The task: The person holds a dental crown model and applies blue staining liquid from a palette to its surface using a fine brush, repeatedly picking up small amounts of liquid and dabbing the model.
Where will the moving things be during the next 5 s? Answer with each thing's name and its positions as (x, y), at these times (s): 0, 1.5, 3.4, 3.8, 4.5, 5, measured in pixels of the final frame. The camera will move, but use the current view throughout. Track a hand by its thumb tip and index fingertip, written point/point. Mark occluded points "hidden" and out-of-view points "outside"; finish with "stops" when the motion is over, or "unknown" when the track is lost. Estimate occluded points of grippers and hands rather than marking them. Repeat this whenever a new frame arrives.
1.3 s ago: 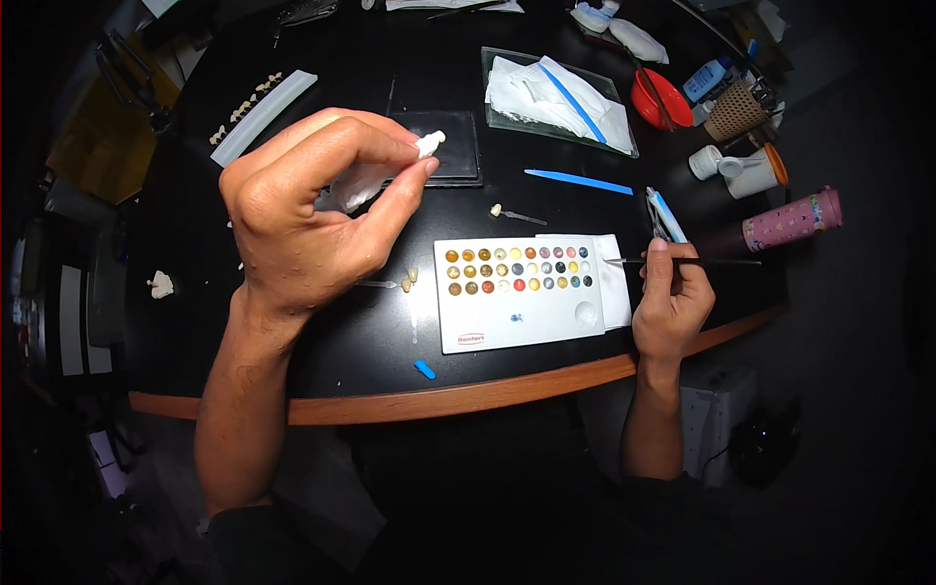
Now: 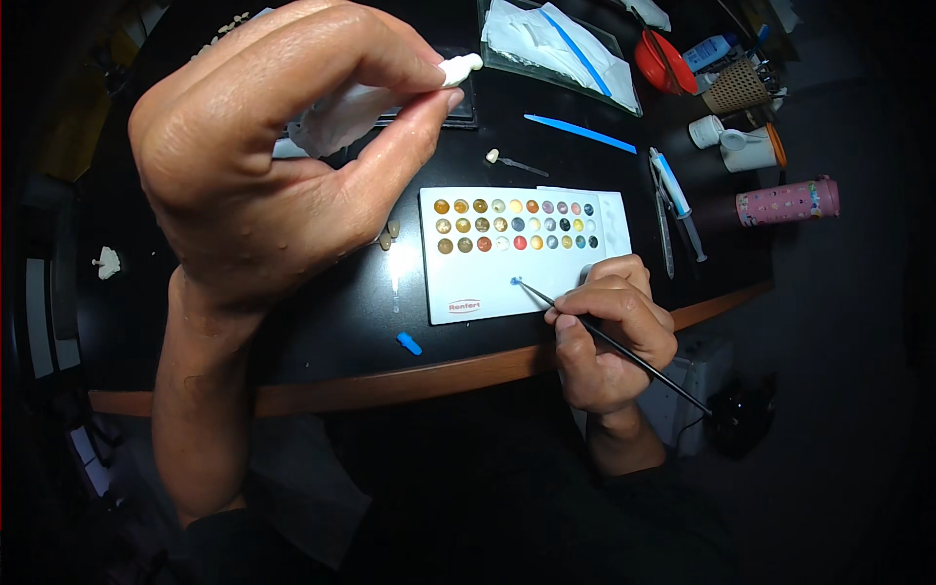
white dental model with crown: (377, 99) (383, 102) hidden (397, 103) stops

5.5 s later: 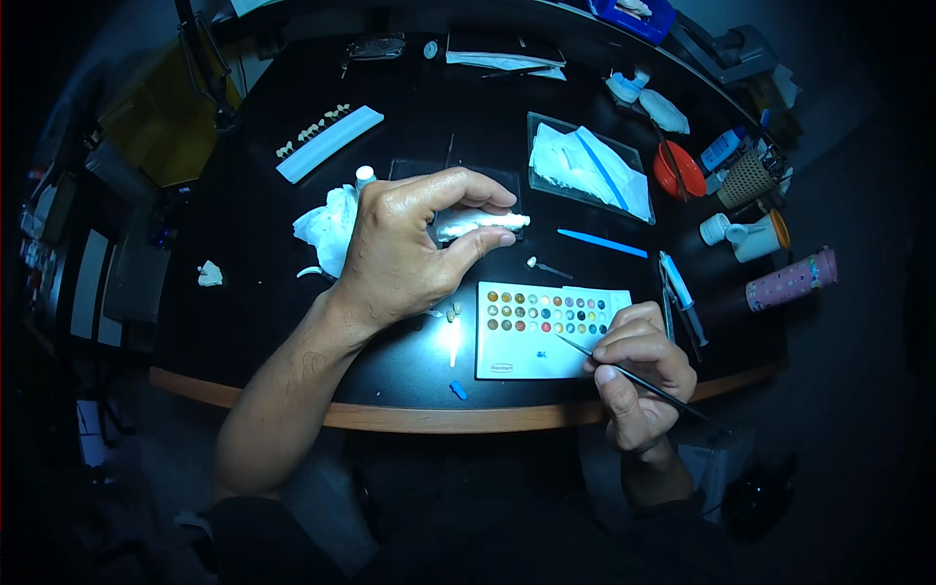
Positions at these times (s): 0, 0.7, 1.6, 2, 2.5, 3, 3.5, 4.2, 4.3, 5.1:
white dental model with crown: (477, 222) (502, 251) (510, 259) (511, 260) (493, 224) stops
fine black-handled brush: (639, 380) (652, 323) (652, 327) (649, 327) (631, 368) (605, 414) (663, 389) stops
left hand: (505, 237)/(505, 207) (523, 271)/(528, 253) (534, 282)/(542, 258) (538, 284)/(545, 261) (516, 244)/(522, 218) (517, 245)/(524, 218) (516, 245)/(521, 217) stops
right hand: (598, 371)/(600, 356) (604, 300)/(620, 299) (597, 302)/(619, 301) (597, 302)/(617, 302) (589, 346)/(603, 345) (565, 387)/(569, 385) (624, 373)/(633, 365) stops

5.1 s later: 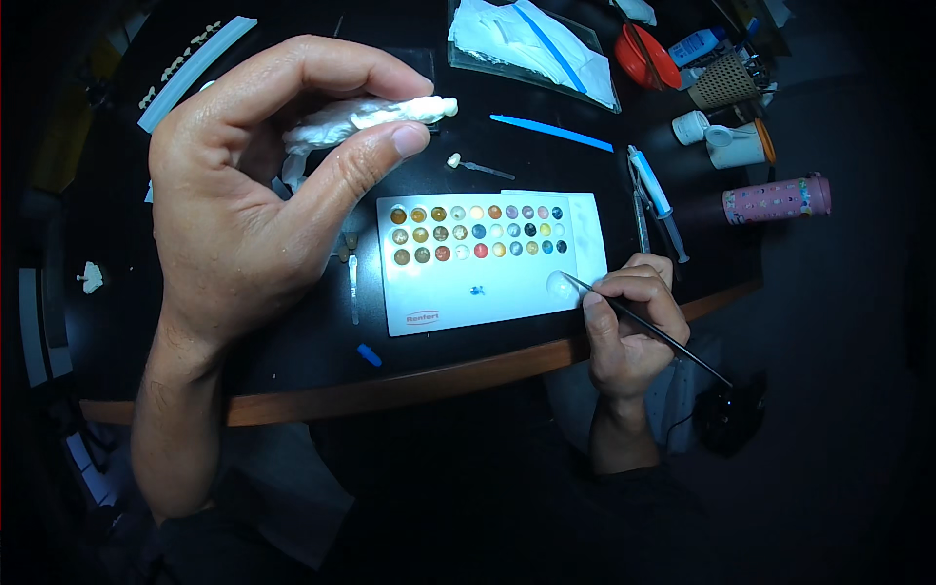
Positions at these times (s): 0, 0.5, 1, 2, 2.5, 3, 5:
fine black-handled brush: (648, 326) (649, 324) (648, 328) (647, 328) (638, 351) (577, 366) (579, 360)
left hand: (404, 141)/(406, 91) (406, 143)/(407, 95) (409, 145)/(410, 97) (413, 145)/(413, 98) (409, 138)/(419, 98) (428, 134)/(427, 91) unknown
right hand: (586, 296)/(596, 292) (588, 292)/(599, 293) (587, 293)/(598, 294) (585, 294)/(597, 294) (572, 320)/(588, 315) (528, 337)/(529, 327) (525, 327)/(527, 319)

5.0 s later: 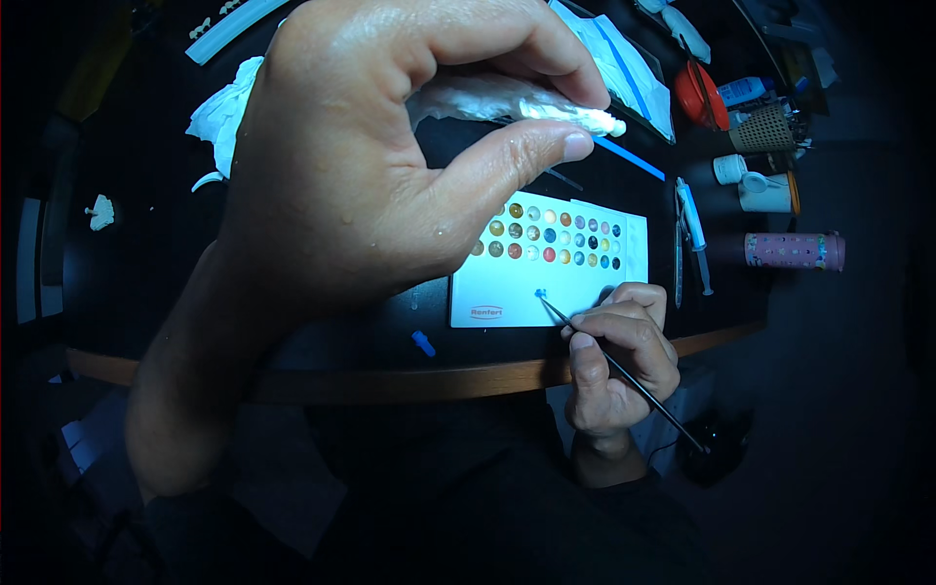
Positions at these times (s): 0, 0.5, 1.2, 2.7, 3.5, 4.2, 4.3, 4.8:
white dental model with crown: hidden (519, 101) (517, 99) (498, 103) (521, 150) (524, 157) stops
fine black-handled brush: (623, 373) (624, 374) (624, 374) (733, 339) (698, 299) (698, 318) stops
right hand: (577, 335)/(579, 328) (578, 337)/(579, 328) (579, 337)/(579, 329) (668, 302)/(679, 283) (637, 242)/(669, 253) (634, 243)/(666, 264) stops

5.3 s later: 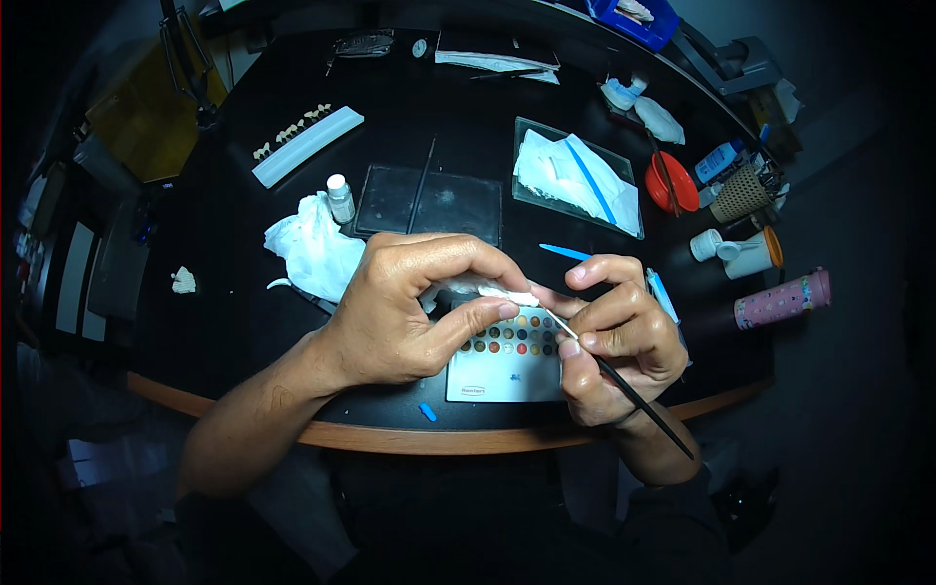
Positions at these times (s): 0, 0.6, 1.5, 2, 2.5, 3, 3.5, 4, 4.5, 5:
white dental model with crown: (484, 290) (484, 289) (469, 259) (466, 255) (466, 254) (463, 253) (462, 254) (468, 260) (480, 270) (496, 287)
fine black-handled brush: (616, 377) (615, 376) (643, 388) (570, 446) (594, 438) (651, 402) (646, 429) (667, 389) (612, 357) (619, 390)
left hand: (505, 313)/(515, 291) (505, 312)/(515, 292) (495, 280)/(504, 256) (494, 277)/(501, 251) (493, 275)/(500, 249) (490, 278)/(497, 253) (487, 279)/(491, 252) (492, 282)/(497, 259) (503, 293)/(509, 273) (517, 310)/(525, 292)
right hand: (556, 332)/(582, 343) (558, 334)/(582, 345) (611, 367)/(620, 359) (544, 419)/(547, 415) (561, 411)/(564, 406) (617, 378)/(623, 374) (618, 390)/(625, 398) (635, 361)/(643, 357) (564, 330)/(583, 327) (570, 352)/(593, 355)

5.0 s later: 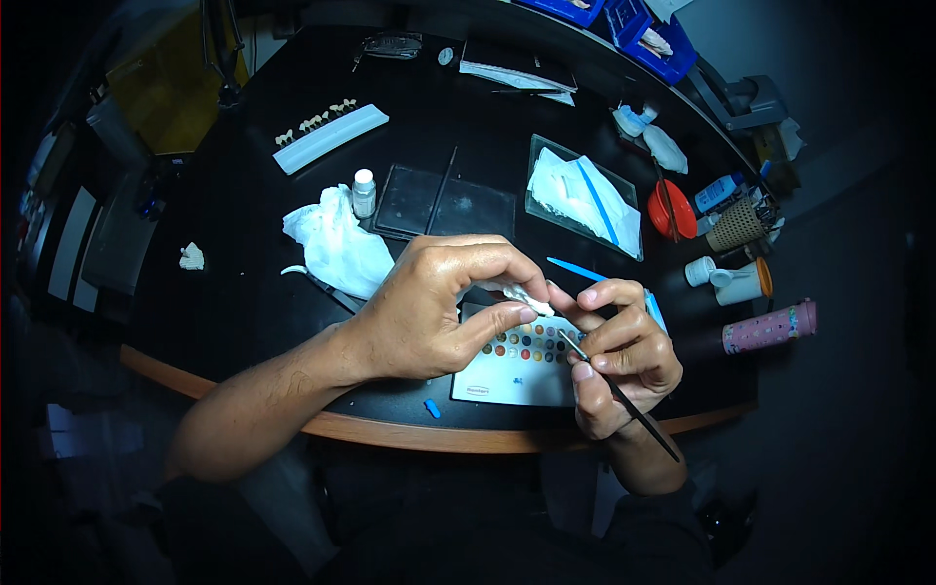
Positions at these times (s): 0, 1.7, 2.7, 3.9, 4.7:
white dental model with crown: (512, 292) (491, 262) (493, 265) (492, 266) (503, 283)
fine black-handled brush: (619, 395) (652, 414) (659, 401) (660, 399) (627, 382)
left hand: (529, 316)/(538, 300) (511, 286)/(520, 266) (512, 289)/(522, 272) (510, 288)/(521, 271) (515, 304)/(525, 290)
right hand: (576, 358)/(596, 362) (597, 389)/(600, 394) (600, 382)/(608, 387) (616, 382)/(611, 388) (573, 347)/(592, 347)

